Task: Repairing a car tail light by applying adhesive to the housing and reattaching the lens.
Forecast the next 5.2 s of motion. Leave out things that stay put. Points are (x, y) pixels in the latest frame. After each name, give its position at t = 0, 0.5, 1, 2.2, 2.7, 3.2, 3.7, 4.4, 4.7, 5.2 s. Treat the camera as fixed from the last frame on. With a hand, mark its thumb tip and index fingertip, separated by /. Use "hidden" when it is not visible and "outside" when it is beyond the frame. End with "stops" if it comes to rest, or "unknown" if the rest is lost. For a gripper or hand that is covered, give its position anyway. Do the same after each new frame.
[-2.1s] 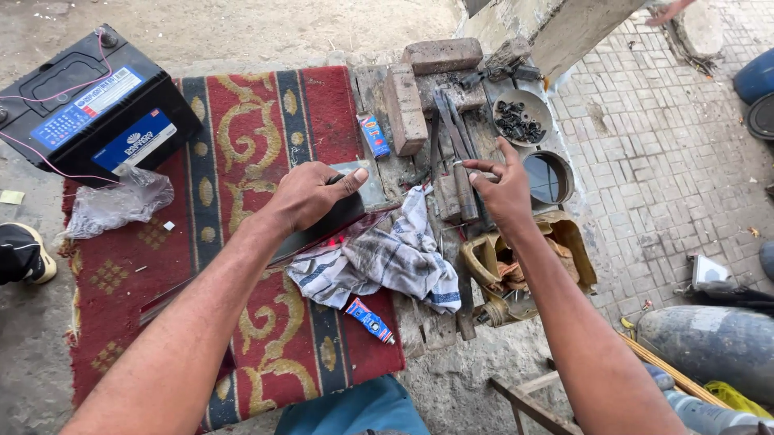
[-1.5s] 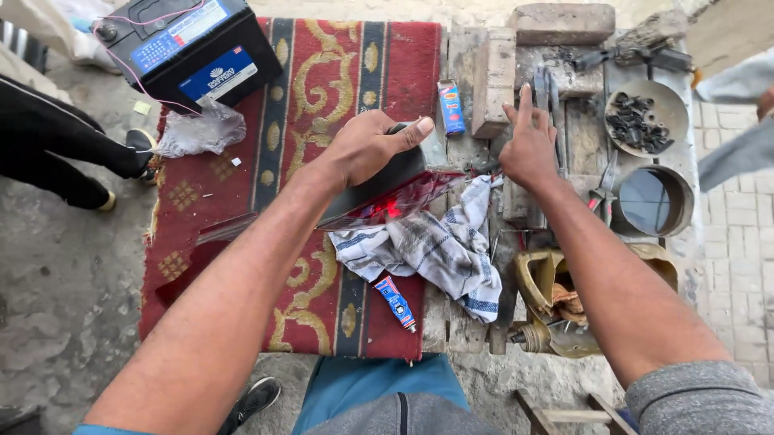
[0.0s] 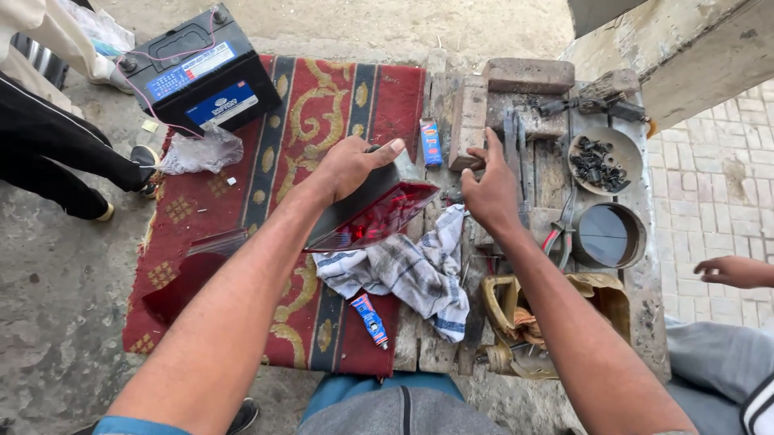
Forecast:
red and gray car tail light: (373, 205) (382, 207) (363, 206) (343, 196) (352, 197) (359, 198) (365, 198) stops
left hand: (396, 145)/(373, 179) (389, 144)/(372, 182) (352, 153)/(341, 192) (329, 115)/(328, 160) (341, 124)/(339, 168) (352, 123)/(346, 171) (362, 124)/(353, 171) stops
right hand: (466, 175)/(489, 128) (467, 170)/(471, 125) (428, 159)/(414, 114) (366, 161)/(389, 88) (375, 151)/(391, 101) (378, 199)/(395, 128) (397, 190)/(425, 111) (432, 162)/(444, 119) (416, 170)/(410, 121) (466, 97)/(443, 88)

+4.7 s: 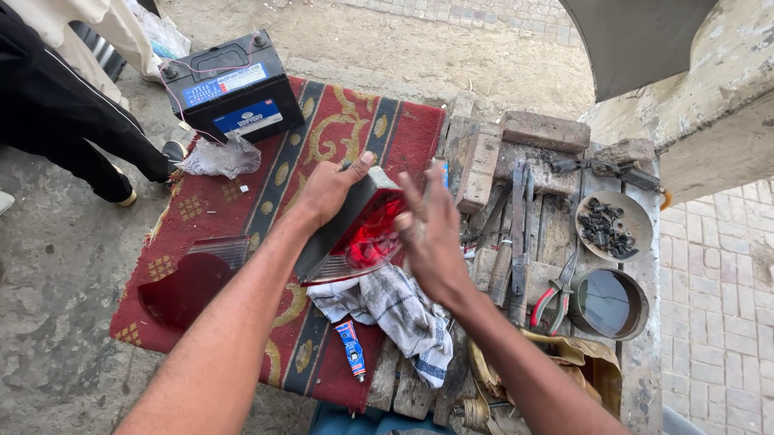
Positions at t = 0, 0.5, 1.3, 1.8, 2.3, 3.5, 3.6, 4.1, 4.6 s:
red and gray car tail light: (360, 230) (365, 225) (362, 216) (346, 205) (310, 202) (311, 223) (307, 214) (311, 214) (314, 213)
left hand: (373, 160)/(355, 202) (370, 155)/(358, 199) (373, 133)/(346, 172) (299, 138)/(321, 168) (223, 185)/(259, 192) (252, 184)/(248, 216) (266, 179)/(260, 215) (317, 168)/(306, 204) (330, 164)/(321, 195)
right hand: (399, 212)/(409, 162) (456, 150)/(445, 135) (382, 266)/(376, 207) (450, 177)/(438, 161) (383, 213)/(426, 171) (398, 185)/(424, 154) (394, 185)/(422, 149) (342, 231)/(340, 181) (362, 206)/(351, 191)

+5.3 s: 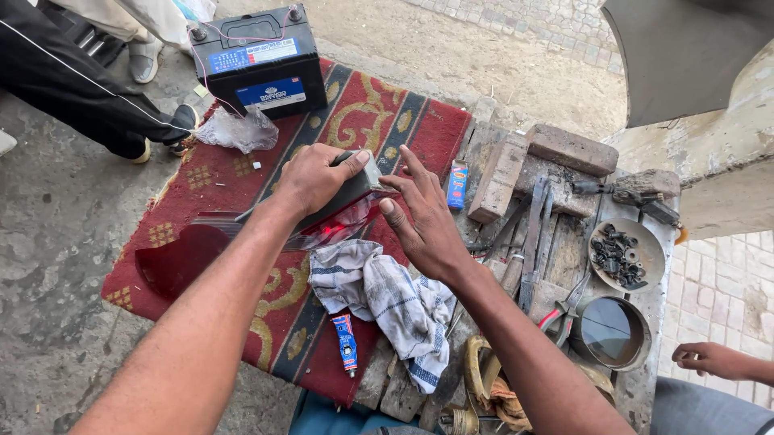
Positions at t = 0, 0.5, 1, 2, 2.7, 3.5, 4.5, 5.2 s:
right hand: (385, 203)/(379, 181) (382, 210)/(385, 177) (379, 215)/(383, 190) (386, 219)/(410, 160) (362, 224)/(402, 166) (395, 246)/(428, 178) (386, 222)/(415, 151) (349, 222)/(389, 162)

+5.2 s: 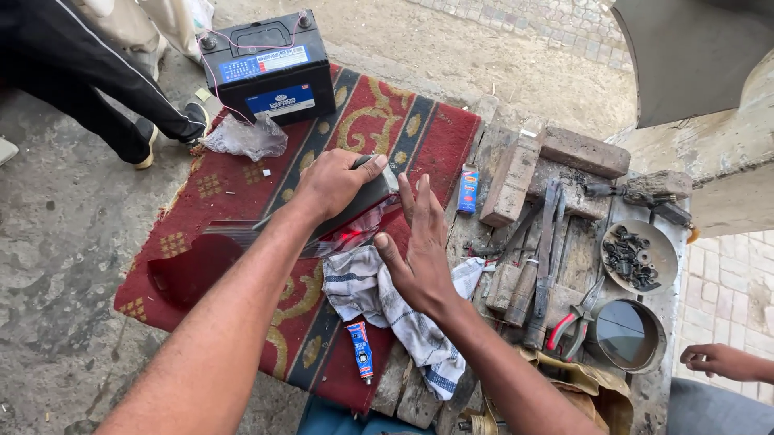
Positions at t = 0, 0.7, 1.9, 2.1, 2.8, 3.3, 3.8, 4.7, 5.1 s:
left hand: (384, 155)/(363, 192) (380, 161)/(366, 187) (391, 162)/(370, 196) (387, 160)/(365, 196) (390, 163)/(366, 201) (388, 168)/(364, 205) (375, 162)/(363, 191) (382, 133)/(362, 168) (395, 134)/(376, 166)
right hand: (374, 238)/(411, 176) (423, 222)/(443, 183) (403, 258)/(429, 200) (406, 254)/(428, 197) (426, 220)/(442, 183) (405, 242)/(428, 189) (451, 218)/(477, 186) (354, 190)/(438, 160) (385, 177)/(471, 157)

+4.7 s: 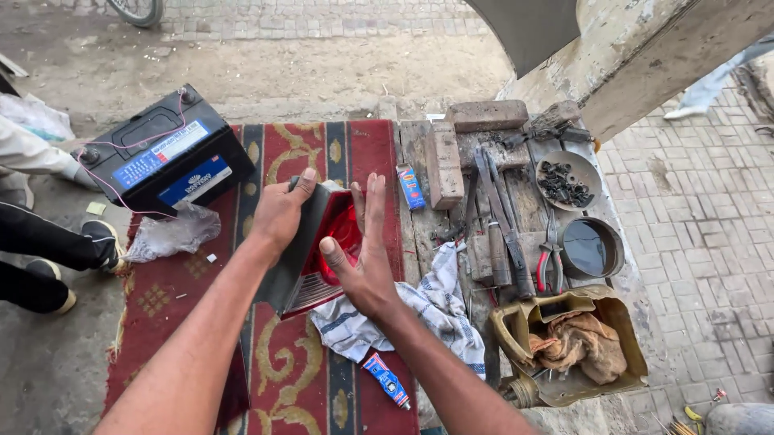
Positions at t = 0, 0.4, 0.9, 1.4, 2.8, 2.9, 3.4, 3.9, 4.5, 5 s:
red and gray car tail light: (319, 248) (328, 245) (327, 249) (329, 250) (336, 257) (336, 260) (341, 257) (391, 256) (368, 242) (350, 213)
left hand: (314, 174)/(309, 213) (326, 169)/(322, 206) (333, 176)/(323, 209) (333, 190)/(324, 221) (365, 216)/(354, 244) (366, 221)/(352, 249) (354, 224)/(340, 244) (319, 173)/(337, 215) (296, 199)/(299, 222) (328, 164)/(296, 174)
right hand: (320, 240)/(383, 178) (347, 216)/(410, 163) (328, 277)/(379, 195) (383, 266)/(443, 196) (403, 286)/(425, 230) (457, 275)/(446, 233) (516, 295)/(475, 271) (546, 279)/(501, 264) (530, 267)/(491, 253) (477, 238)/(471, 208)

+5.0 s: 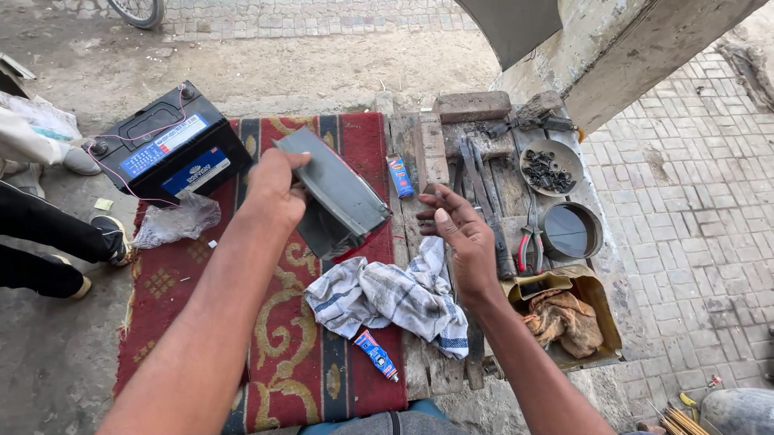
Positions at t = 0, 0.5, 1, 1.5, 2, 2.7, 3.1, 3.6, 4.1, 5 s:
red and gray car tail light: (333, 196) (360, 208) (361, 227) (365, 233) (362, 221) (368, 235) (364, 233) (376, 238) stops
left hand: (310, 149)/(283, 160) (387, 191)/(390, 191) (399, 195)/(395, 188) (292, 189)/(309, 201) (337, 199)/(348, 213) (360, 196)/(351, 208) (365, 195)/(356, 206) (365, 191)/(358, 218) (365, 237)/(366, 199) (387, 218)/(351, 203)
right hand: (440, 212)/(437, 186) (409, 178)/(436, 118) (400, 191)/(432, 121) (389, 177)/(426, 118) (416, 159)/(455, 120) (438, 190)/(454, 176) (434, 181)/(446, 166) (438, 193)/(443, 156) (447, 186)/(451, 154) (445, 252)/(454, 187)

